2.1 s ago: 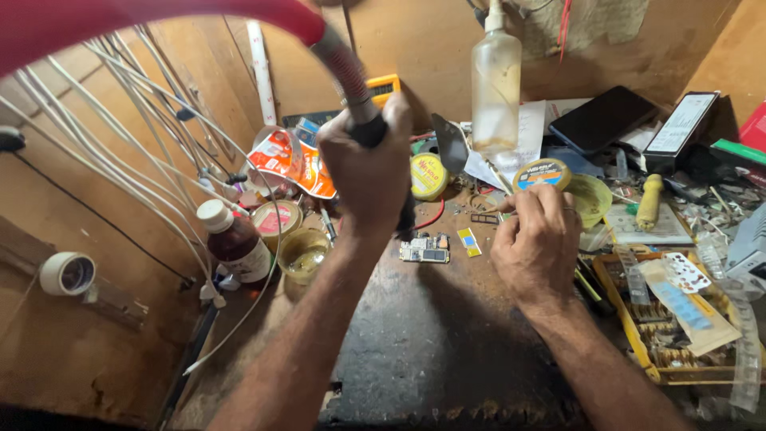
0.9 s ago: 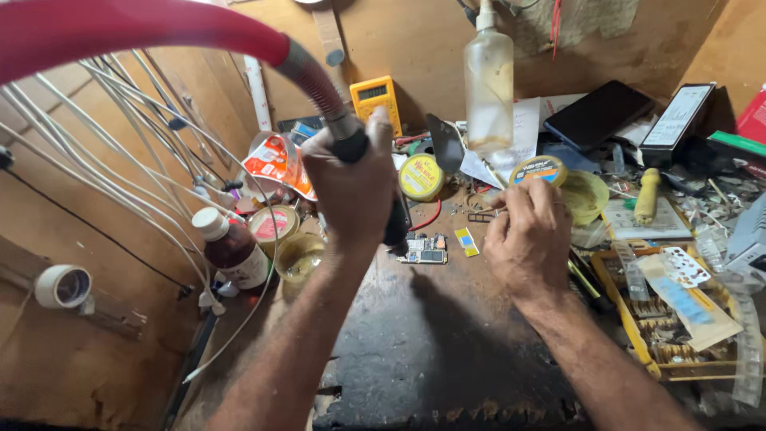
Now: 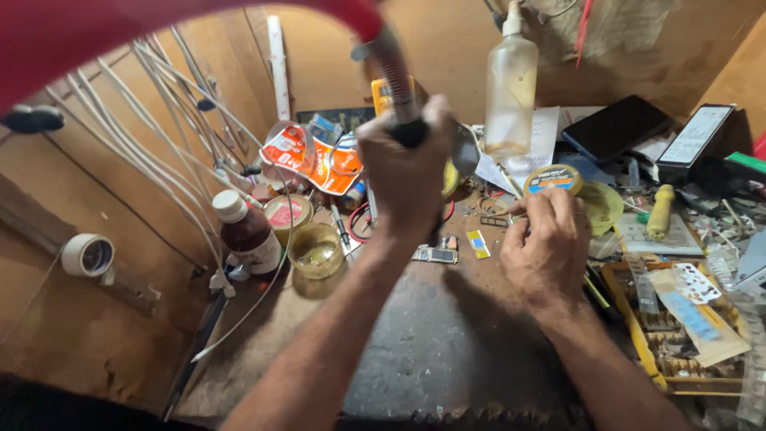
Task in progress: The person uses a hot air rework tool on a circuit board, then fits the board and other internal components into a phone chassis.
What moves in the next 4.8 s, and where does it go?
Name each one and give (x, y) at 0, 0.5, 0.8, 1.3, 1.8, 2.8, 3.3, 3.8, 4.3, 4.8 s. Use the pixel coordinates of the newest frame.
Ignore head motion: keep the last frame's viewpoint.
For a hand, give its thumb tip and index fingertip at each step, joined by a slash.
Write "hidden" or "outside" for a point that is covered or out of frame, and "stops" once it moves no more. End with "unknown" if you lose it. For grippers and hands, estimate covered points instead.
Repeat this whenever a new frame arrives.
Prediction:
hot air rework tool with red hose: (408, 129) (380, 132) (397, 125) (379, 142) (407, 142) (395, 145) (424, 136) (393, 136) (403, 142) (426, 143)
left hand: (439, 99)/(440, 139) (419, 110)/(425, 146) (426, 98)/(430, 140) (415, 103)/(428, 132) (433, 114)/(439, 148) (434, 109)/(442, 148) (442, 109)/(443, 150) (430, 99)/(438, 139) (441, 104)/(437, 154) (447, 110)/(445, 152)

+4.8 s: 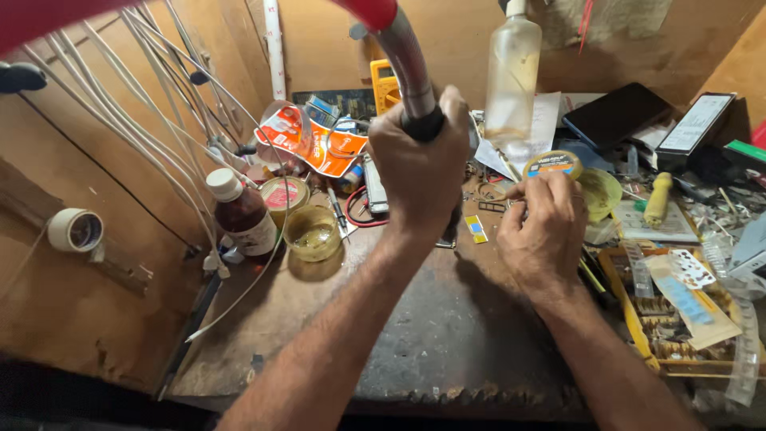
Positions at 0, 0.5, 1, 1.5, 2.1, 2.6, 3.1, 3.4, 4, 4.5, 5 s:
hot air rework tool with red hose: (423, 122) (387, 111) (325, 109) (311, 115) (317, 122) (319, 124) (321, 130) (315, 131) (309, 135) (308, 134) (315, 136)
small phone circuit board: (444, 241) (444, 241) (444, 241) (444, 241) (444, 241) (444, 241) (431, 236) (438, 236) (444, 231) (444, 230) (430, 233)
left hand: (444, 87)/(441, 132) (420, 71)/(426, 119) (359, 71)/(358, 118) (340, 72)/(343, 115) (349, 78)/(353, 117) (352, 80)/(351, 122) (353, 86)/(354, 129) (349, 86)/(348, 129) (339, 90)/(337, 135) (338, 91)/(336, 134) (344, 88)/(346, 136)
right hand: (521, 202)/(516, 195) (522, 200)/(518, 193) (488, 244)/(465, 238) (472, 251)/(452, 244) (456, 243)/(448, 230) (478, 247)/(465, 241) (452, 243)/(453, 216) (454, 245)/(465, 221) (455, 233)/(456, 221) (457, 237)/(458, 221) (450, 241)/(451, 209)

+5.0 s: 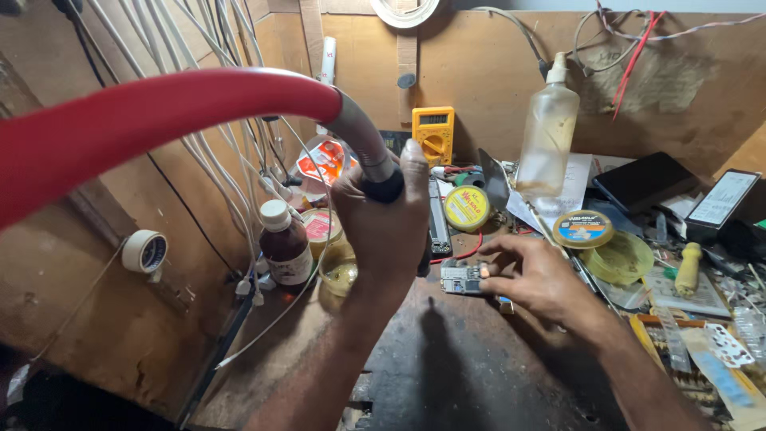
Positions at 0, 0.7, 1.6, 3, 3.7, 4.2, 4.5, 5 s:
hot air rework tool with red hose: (382, 183) (463, 180) (458, 177) (475, 177) (432, 180) (462, 177) (466, 183) (445, 177)
left hand: (416, 143)/(411, 186) (501, 154)/(495, 194) (498, 147)/(483, 193) (508, 153)/(503, 191) (469, 152)/(463, 189) (494, 149)/(482, 194) (497, 148)/(488, 194) (476, 152)/(465, 192)
right hand: (482, 288)/(484, 256) (520, 265)/(521, 251) (542, 250)/(548, 244) stops

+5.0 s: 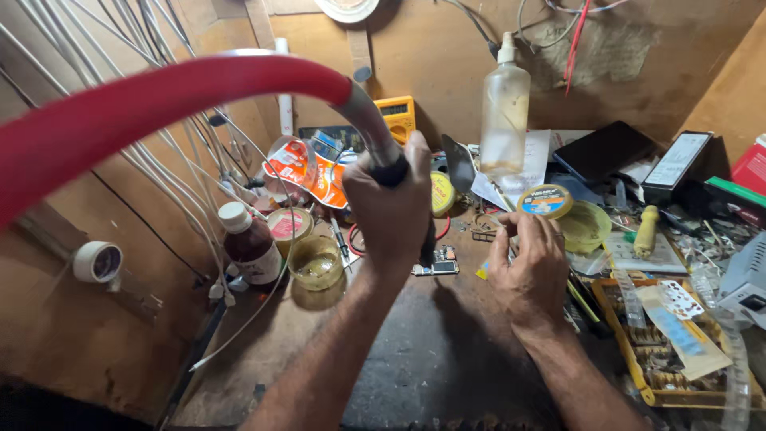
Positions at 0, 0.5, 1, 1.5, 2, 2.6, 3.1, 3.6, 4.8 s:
hot air rework tool with red hose: (388, 168) (375, 170) (399, 169) (403, 154) (390, 159) (418, 156) (390, 154) (402, 168) (416, 164)
left hand: (414, 140)/(409, 180) (411, 145)/(418, 182) (418, 138)/(416, 177) (433, 125)/(428, 169) (429, 126)/(434, 162) (438, 129)/(441, 170) (427, 125)/(432, 163) (433, 137)/(431, 177) (425, 138)/(432, 173)

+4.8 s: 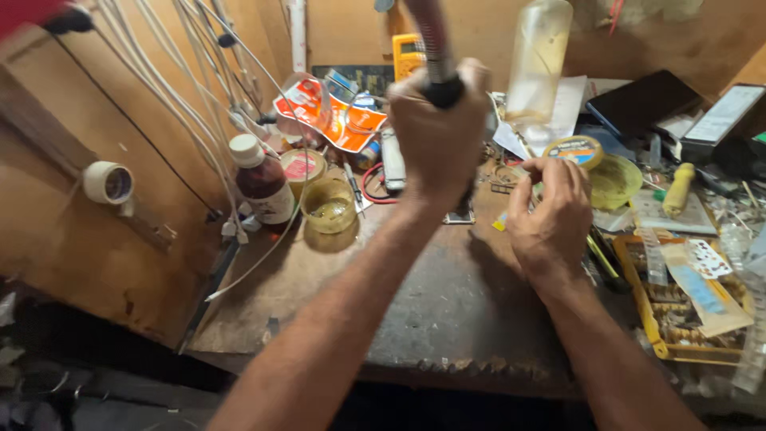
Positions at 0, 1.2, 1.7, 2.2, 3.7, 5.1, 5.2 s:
hot air rework tool with red hose: (443, 90) (419, 94) (387, 85) (415, 96) (452, 74) (458, 98) (454, 89)
left hand: (456, 58)/(461, 101) (440, 70)/(436, 108) (430, 60)/(434, 100) (453, 52)/(441, 103) (467, 44)/(459, 93) (475, 65)/(476, 108) (473, 69)/(474, 111)

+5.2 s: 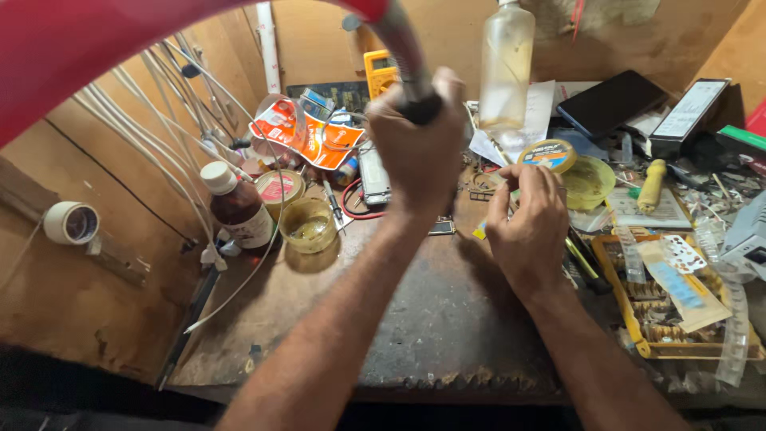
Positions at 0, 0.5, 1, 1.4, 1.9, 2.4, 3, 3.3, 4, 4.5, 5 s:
hot air rework tool with red hose: (420, 105) (377, 119) (404, 122) (407, 116) (365, 103) (392, 118) (359, 101) (388, 103) (374, 110) (397, 122) (394, 105)
left hand: (437, 85)/(442, 126) (424, 88)/(432, 124) (424, 86)/(427, 126) (418, 84)/(421, 128) (409, 77)/(417, 113) (424, 77)/(423, 122) (400, 68)/(410, 110) (411, 80)/(422, 115) (409, 85)/(420, 117) (426, 82)/(429, 128) (412, 72)/(423, 113)

